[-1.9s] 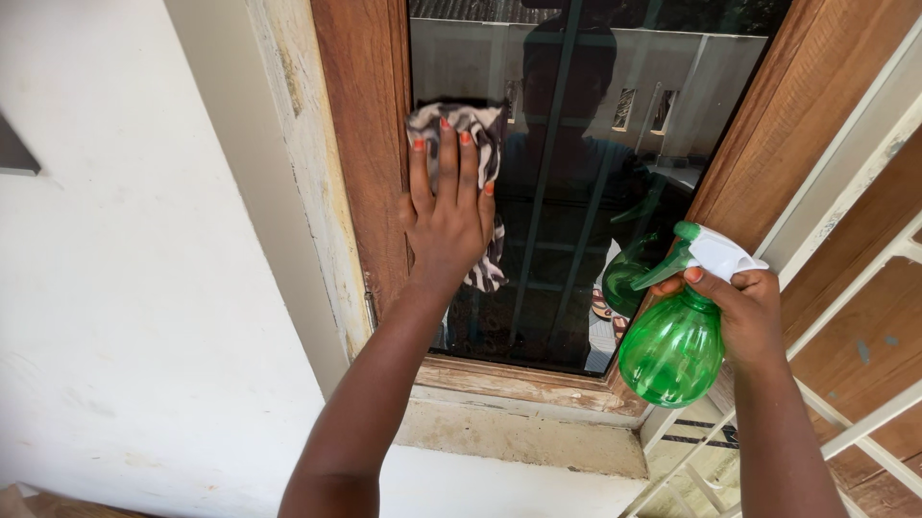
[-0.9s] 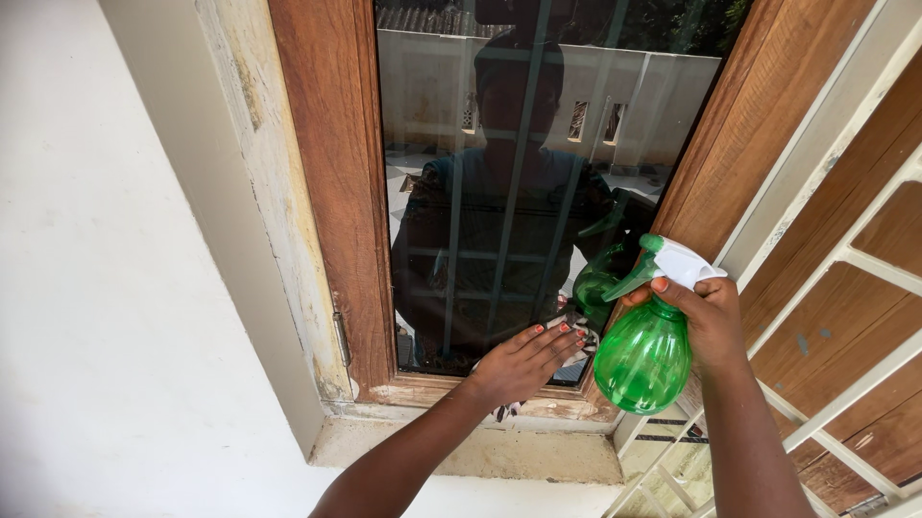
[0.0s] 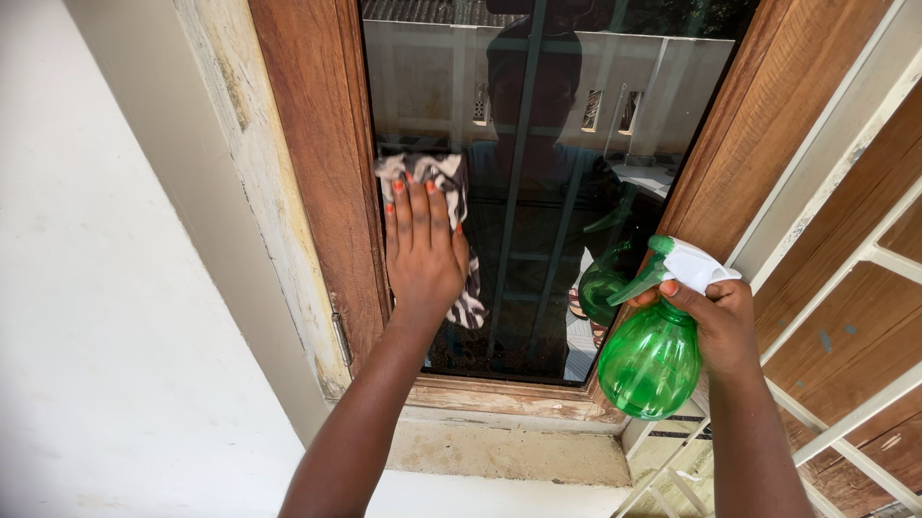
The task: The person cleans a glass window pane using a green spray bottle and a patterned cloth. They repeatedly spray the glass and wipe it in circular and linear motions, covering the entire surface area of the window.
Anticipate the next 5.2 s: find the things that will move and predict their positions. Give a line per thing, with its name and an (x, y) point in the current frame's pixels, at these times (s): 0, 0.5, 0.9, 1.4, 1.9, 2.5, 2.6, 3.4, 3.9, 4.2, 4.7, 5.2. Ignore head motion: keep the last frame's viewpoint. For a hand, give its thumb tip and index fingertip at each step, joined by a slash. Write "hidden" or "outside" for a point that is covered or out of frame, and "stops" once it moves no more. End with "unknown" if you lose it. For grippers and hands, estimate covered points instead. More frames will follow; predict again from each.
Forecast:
black and white patterned cloth: (432, 223) (427, 342) (429, 178) (446, 286) (448, 278) (605, 220) (588, 283) (489, 163) (434, 289) (439, 333) (542, 203) (533, 374)
left hand: (453, 225)/(430, 187) (443, 344)/(427, 317) (458, 182)/(431, 131) (471, 290)/(455, 257) (465, 287)/(459, 249) (629, 246)/(653, 195) (609, 295)/(634, 256) (512, 176)/(504, 120) (454, 298)/(435, 263) (460, 337)/(447, 306) (567, 221)/(575, 172) (556, 390)/(580, 364)

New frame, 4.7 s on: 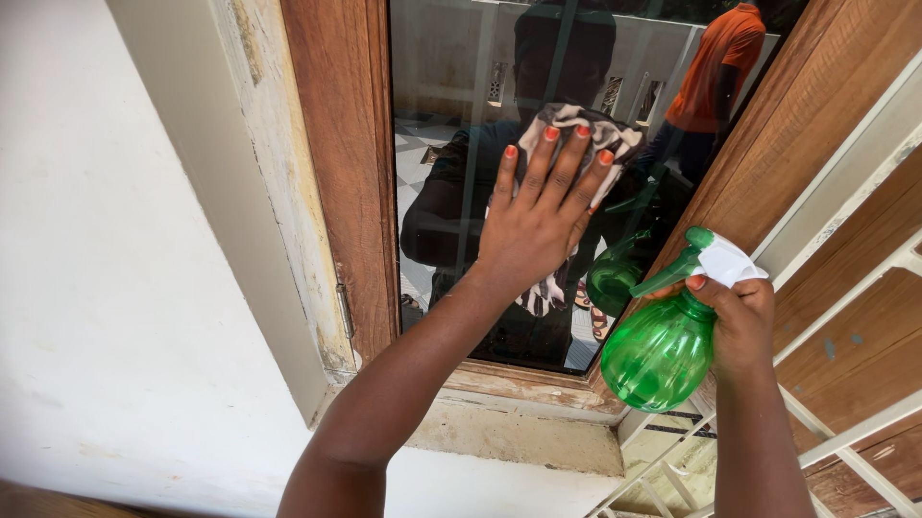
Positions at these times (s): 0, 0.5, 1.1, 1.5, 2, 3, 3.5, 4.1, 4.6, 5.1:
black and white patterned cloth: (565, 187) (539, 363) (533, 234) (438, 195) (434, 340) (601, 191) (563, 250) (509, 248) (506, 249) (466, 367)
left hand: (589, 207)/(603, 155) (561, 380)/(588, 356) (553, 247)/(566, 202) (461, 194)/(427, 153) (469, 353)/(429, 322) (642, 242)/(640, 164) (576, 283)/(589, 223) (495, 290)/(524, 239) (514, 287)/(525, 234) (466, 326)/(458, 339)

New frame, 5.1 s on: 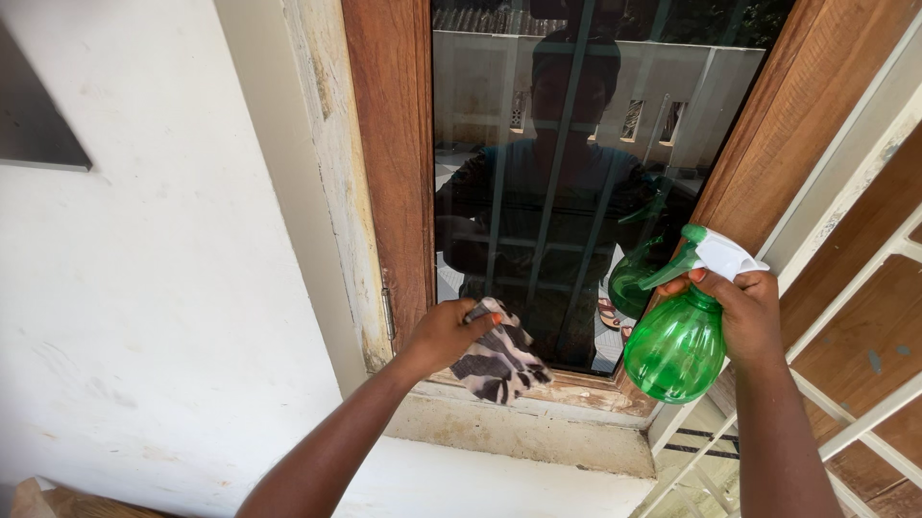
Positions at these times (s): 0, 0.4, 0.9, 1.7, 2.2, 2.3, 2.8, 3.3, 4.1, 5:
black and white patterned cloth: (497, 357) (471, 254) (515, 241) (649, 63) (599, 301) (585, 329) (527, 86) (460, 251) (578, 220) (466, 313)
left hand: (496, 319)/(489, 332) (500, 276)/(482, 264) (551, 274)/(539, 228) (684, 117)/(706, 50) (606, 337)/(628, 303) (589, 354)/(612, 325) (555, 136)/(562, 75) (500, 268)/(477, 232) (619, 250)/(611, 201) (495, 339)/(484, 298)

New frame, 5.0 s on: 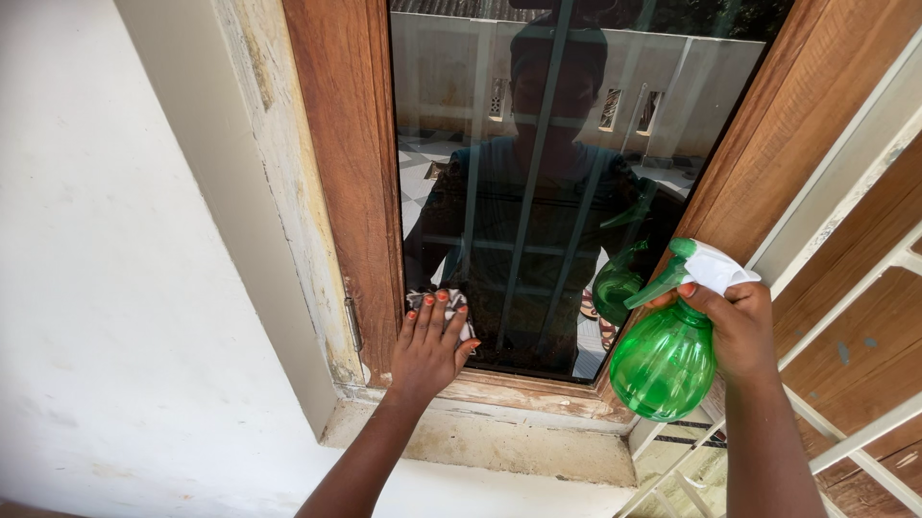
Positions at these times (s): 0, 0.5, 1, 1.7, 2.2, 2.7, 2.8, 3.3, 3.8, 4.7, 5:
green spray bottle: (671, 347) (666, 337) (665, 335) (665, 337) (580, 312) (575, 305) (575, 304) (573, 298) (573, 297) (573, 301) (575, 306)
black and white patterned cloth: (442, 319) (519, 341) (549, 352) (436, 277) (339, 65) (371, 142) (376, 187) (398, 318) (402, 347) (390, 282) (373, 232)
left hand: (474, 347)/(462, 304) (560, 371)/(537, 327) (561, 380)/(573, 349) (459, 293)/(445, 259) (399, 97)/(359, 25) (414, 154)/(352, 97) (420, 195)/(360, 148) (430, 324)/(393, 301) (414, 354)/(402, 329) (400, 282)/(396, 263) (370, 244)/(368, 220)
right hand: (684, 288)/(671, 288) (682, 287)/(670, 282) (684, 282)/(673, 283) (680, 282)/(665, 284) (579, 254)/(568, 248) (575, 247)/(566, 249) stops

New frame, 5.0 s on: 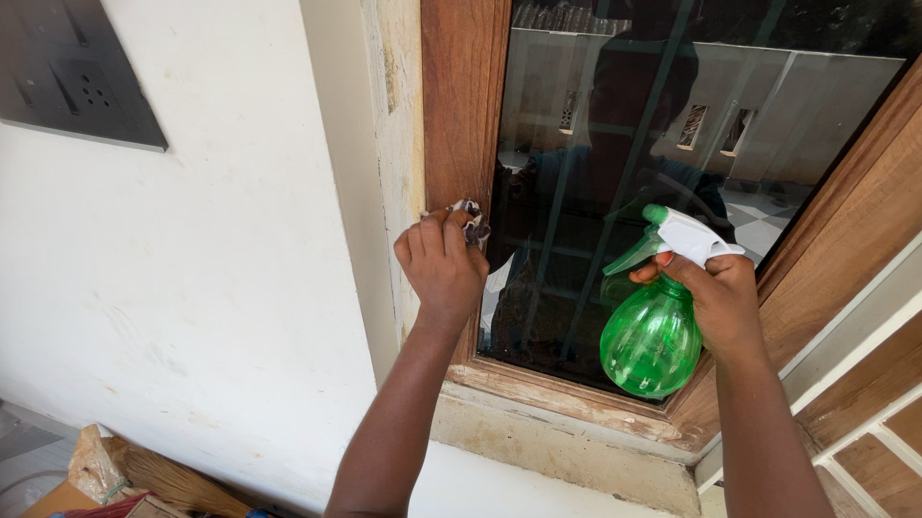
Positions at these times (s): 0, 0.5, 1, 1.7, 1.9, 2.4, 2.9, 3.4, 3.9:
green spray bottle: (657, 319) (657, 322) (651, 316) (649, 310) (649, 314) (653, 321) (650, 323) (585, 435) (569, 442)
black and white patterned cloth: (461, 227) (469, 87) (464, 249) (462, 344) (466, 284) (490, 63) (558, 236) (550, 295) (545, 316)
left hand: (457, 239)/(459, 216) (485, 93)/(453, 44) (523, 282)/(464, 225) (489, 364)/(465, 333) (496, 305)/(474, 268) (537, 99)/(520, 33) (593, 270)/(597, 225) (581, 327)/(579, 287) (572, 350)/(559, 310)
right hand: (665, 257)/(654, 262) (665, 262)/(654, 263) (659, 257)/(650, 261) (658, 253)/(650, 256) (659, 253)/(649, 260) (661, 259)/(649, 270) (657, 268)/(645, 272) (591, 413)/(592, 401) (560, 426)/(580, 427)

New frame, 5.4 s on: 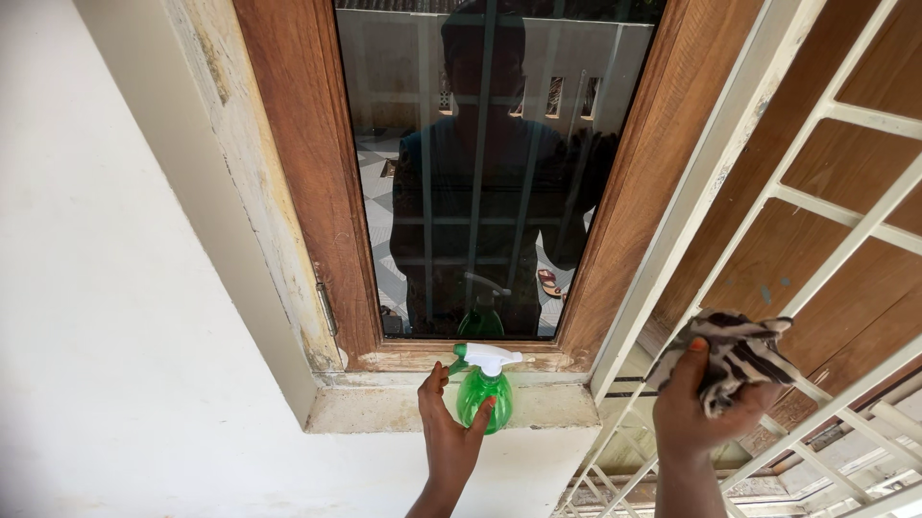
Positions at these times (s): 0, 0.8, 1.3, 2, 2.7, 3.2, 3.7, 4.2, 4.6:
green spray bottle: (484, 393) (488, 392) (491, 227) (492, 206) (493, 208) (491, 205) (489, 208) (493, 214) (483, 212)
black and white patterned cloth: (732, 357) (626, 191) (683, 24) (620, 214) (668, 19) (598, 238) (577, 302) (677, 56) (658, 97)
left hand: (487, 400)/(436, 365) (502, 378)/(491, 371) (504, 210)/(516, 195) (502, 182)/(510, 170) (502, 184)/(510, 172) (501, 182)/(509, 171) (501, 179)/(508, 170) (503, 187)/(510, 174) (478, 190)/(497, 180)
right hand: (705, 343)/(759, 352) (584, 213)/(605, 172) (637, 60)/outside (590, 238)/(607, 199) (666, 8)/outside (579, 246)/(591, 213) (556, 313)/(572, 283) (652, 61)/(683, 20) (619, 133)/(644, 82)

